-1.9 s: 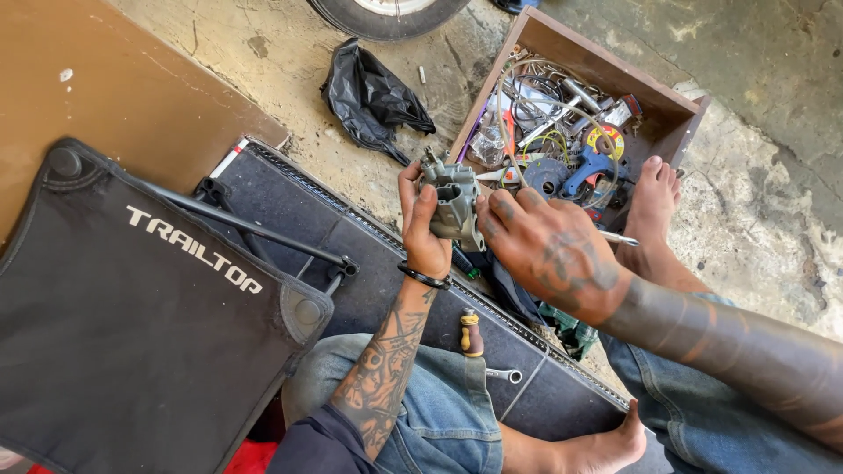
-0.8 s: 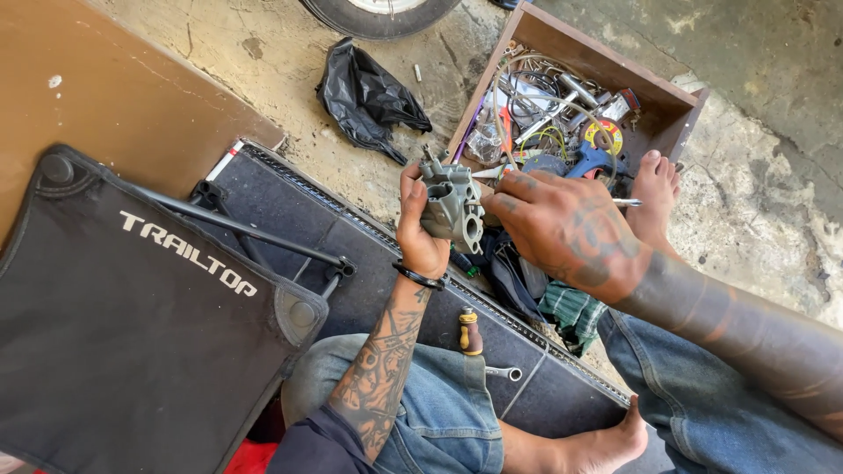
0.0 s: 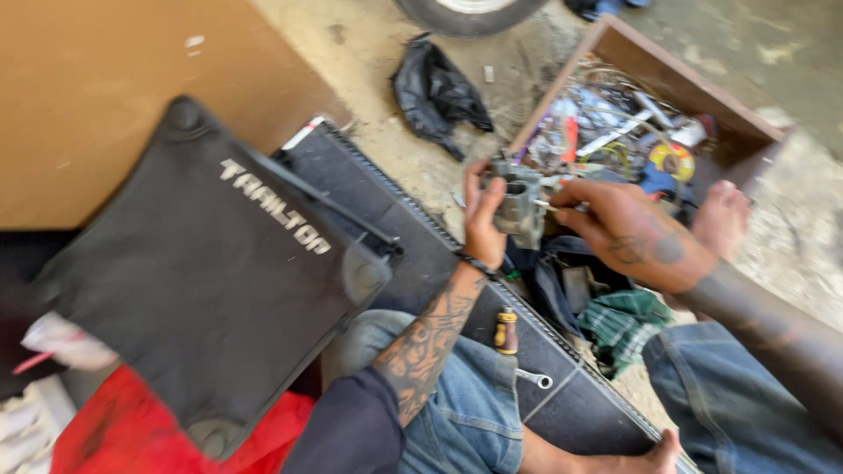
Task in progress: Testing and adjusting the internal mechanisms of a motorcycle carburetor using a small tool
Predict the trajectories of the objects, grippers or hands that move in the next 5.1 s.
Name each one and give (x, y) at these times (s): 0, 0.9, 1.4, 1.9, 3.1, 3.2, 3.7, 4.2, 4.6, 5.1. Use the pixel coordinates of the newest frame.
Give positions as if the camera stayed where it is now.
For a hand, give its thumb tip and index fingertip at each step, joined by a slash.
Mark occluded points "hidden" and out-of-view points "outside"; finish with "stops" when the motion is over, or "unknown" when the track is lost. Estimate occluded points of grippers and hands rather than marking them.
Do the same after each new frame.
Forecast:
grey metal carburetor: (519, 201) (562, 206) (541, 205) (534, 206) (508, 198) (512, 200) (527, 207) (509, 201) (524, 205) (517, 208)
slim silver metal tool: (548, 205) (600, 209) (579, 192) (573, 204) (605, 198) (599, 199) (558, 208) (588, 223) (567, 214) (575, 224)
left hand: (494, 187)/(494, 162) (538, 192)/(538, 162) (513, 187)/(522, 166) (503, 186)/(516, 166) (465, 177)/(500, 159) (467, 176)/(504, 161) (492, 192)/(508, 161) (466, 180)/(503, 153) (490, 189)/(512, 154) (481, 181)/(509, 168)
right hand: (566, 220)/(558, 215) (642, 219)/(610, 197) (614, 200)/(595, 190) (601, 216)/(578, 201) (629, 210)/(605, 189) (620, 216)/(592, 193) (588, 233)/(567, 206) (614, 233)/(581, 229) (590, 231)/(570, 211) (595, 226)/(575, 223)

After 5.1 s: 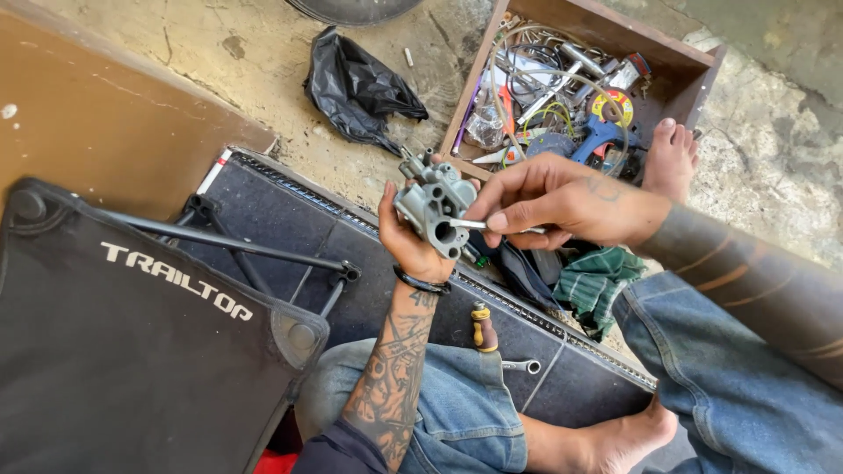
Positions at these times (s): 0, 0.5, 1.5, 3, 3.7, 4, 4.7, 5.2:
grey metal carburetor: (436, 205) (434, 203) (442, 205) (425, 204) (437, 206) (446, 210) (415, 204) (423, 205)
slim silver metal tool: (477, 225) (469, 212) (494, 197) (467, 212) (459, 214) (486, 216) (482, 203) (474, 211)
left hand: (393, 187)/(419, 165) (388, 181)/(413, 152) (395, 188)/(432, 159) (379, 188)/(419, 158) (399, 202)/(408, 162) (415, 202)/(413, 159) (372, 187)/(404, 154) (381, 190)/(417, 155)
right hand: (497, 223)/(477, 224) (483, 216)/(472, 211) (516, 203)/(491, 204) (489, 222)/(465, 205) (499, 232)/(467, 209) (503, 223)/(483, 220) (506, 215)/(479, 196) (498, 226)/(467, 203)

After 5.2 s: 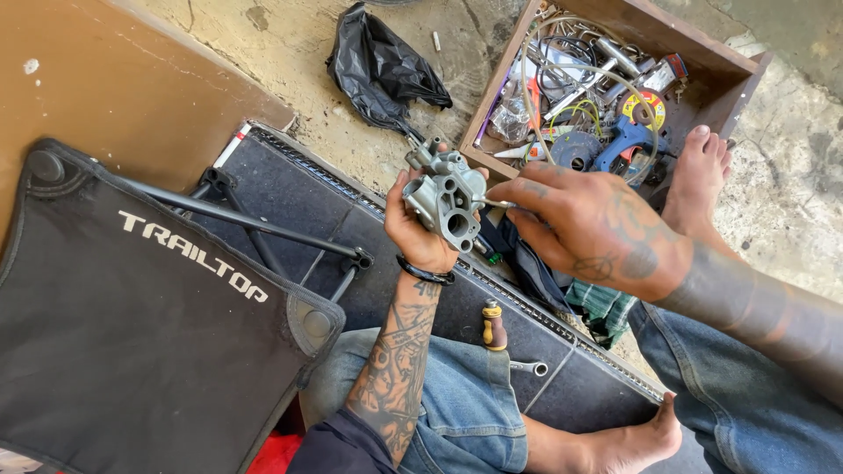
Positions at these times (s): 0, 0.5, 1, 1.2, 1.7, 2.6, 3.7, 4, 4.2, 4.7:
grey metal carburetor: (444, 195) (442, 196) (450, 200) (454, 201) (461, 207) (459, 203) (442, 203) (460, 212) (458, 212) (453, 210)
slim silver metal tool: (501, 204) (484, 206) (486, 205) (483, 197) (500, 207) (498, 208) (561, 181) (508, 207) (506, 207) (498, 211)
left hand: (402, 177)/(442, 144) (399, 180)/(435, 143) (408, 183)/(434, 145) (411, 187)/(435, 144) (420, 190)/(439, 149) (436, 199)/(439, 149) (440, 217)/(413, 158) (465, 227)/(445, 169) (462, 225)/(442, 168) (455, 224)/(435, 166)
right hand: (524, 221)/(495, 195) (506, 228)/(484, 202) (507, 226)/(487, 195) (509, 221)/(489, 193) (523, 214)/(496, 202) (523, 218)/(502, 201) (551, 199)/(539, 183) (533, 211)/(518, 198) (539, 212)/(517, 196) (539, 214)/(511, 199)

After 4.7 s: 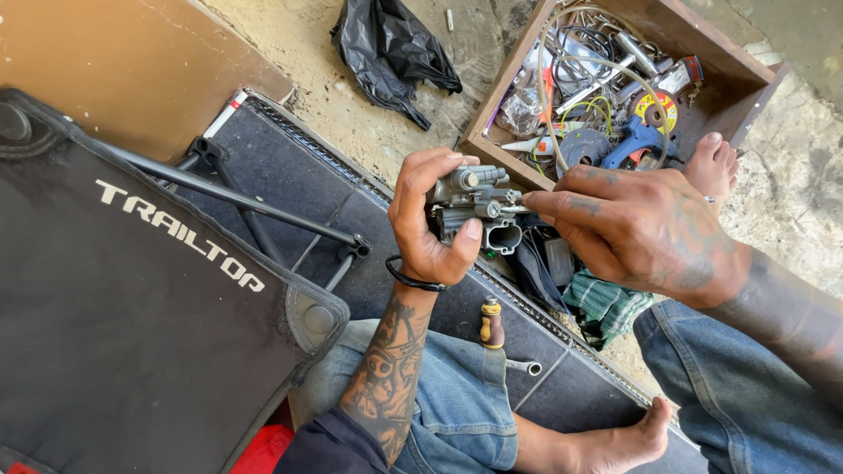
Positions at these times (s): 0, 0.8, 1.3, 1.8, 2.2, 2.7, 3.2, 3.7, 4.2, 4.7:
grey metal carburetor: (477, 207) (480, 208) (479, 210) (473, 215) (474, 215) (492, 223) (500, 230) (498, 227) (499, 222) (491, 211)
slim silver metal tool: (520, 209) (526, 208) (523, 208) (556, 191) (557, 205) (540, 194) (548, 203) (541, 199) (524, 190) (551, 190)
left hand: (477, 222)/(461, 157) (481, 222)/(466, 158) (478, 224)/(464, 159) (456, 230)/(450, 156) (452, 229)/(456, 157) (477, 235)/(487, 167) (479, 243)/(502, 173) (484, 241)/(495, 172) (488, 237)/(486, 169) (487, 225)/(480, 162)
right hand: (564, 217)/(536, 199) (563, 217)/(538, 197) (563, 216)/(539, 197) (560, 203)/(550, 184) (564, 224)/(545, 206) (579, 190)/(547, 188) (586, 198)/(560, 196) (583, 197)/(557, 182) (566, 195)/(545, 173) (577, 199)/(560, 184)

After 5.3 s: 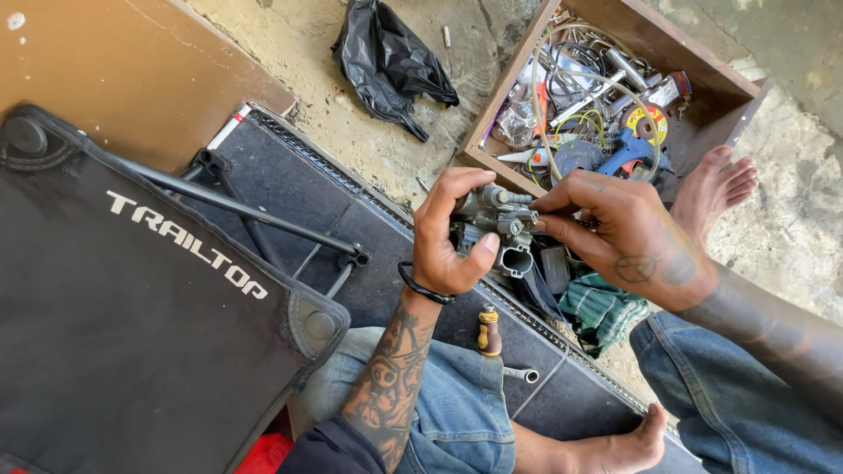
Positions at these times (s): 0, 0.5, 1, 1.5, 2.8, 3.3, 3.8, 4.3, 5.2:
slim silver metal tool: (543, 215) (542, 206) (540, 210) (535, 205) (539, 195) (536, 197) (537, 198) stops
right hand: (545, 228)/(542, 212) (548, 220)/(547, 207) (548, 224)/(544, 208) (548, 217)/(545, 204) (547, 210)/(550, 196) (548, 208)/(545, 197) (556, 209)/(546, 201) (555, 212)/(553, 206) (557, 211)/(552, 207)

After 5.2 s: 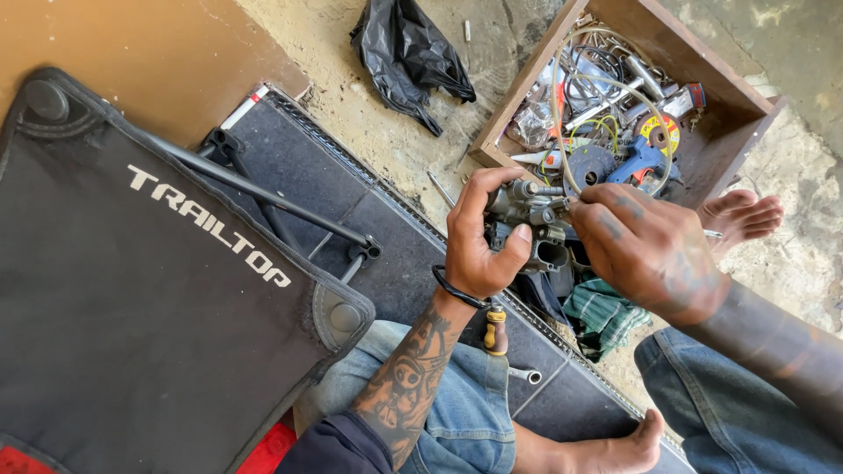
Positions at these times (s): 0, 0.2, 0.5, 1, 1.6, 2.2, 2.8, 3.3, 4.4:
grey metal carburetor: (531, 219) (532, 219) (531, 219) (512, 206) (492, 201) (507, 241) (465, 448) outside (714, 443)
slim silver metal tool: (569, 204) (570, 202) (571, 200) (607, 187) (613, 254) (805, 268) outside outside (784, 353)
left hand: (524, 233)/(521, 173) (525, 231)/(523, 173) (521, 229)/(522, 171) (506, 207)/(503, 154) (488, 192)/(491, 146) (505, 238)/(516, 190) (431, 435)/(470, 385) outside (749, 393)/(779, 375)
right hand: (583, 214)/(579, 210) (585, 215)/(576, 206) (584, 219)/(573, 203) (614, 193)/(617, 180) (629, 255)/(617, 251) (825, 288)/(817, 274) outside outside (788, 385)/(780, 344)

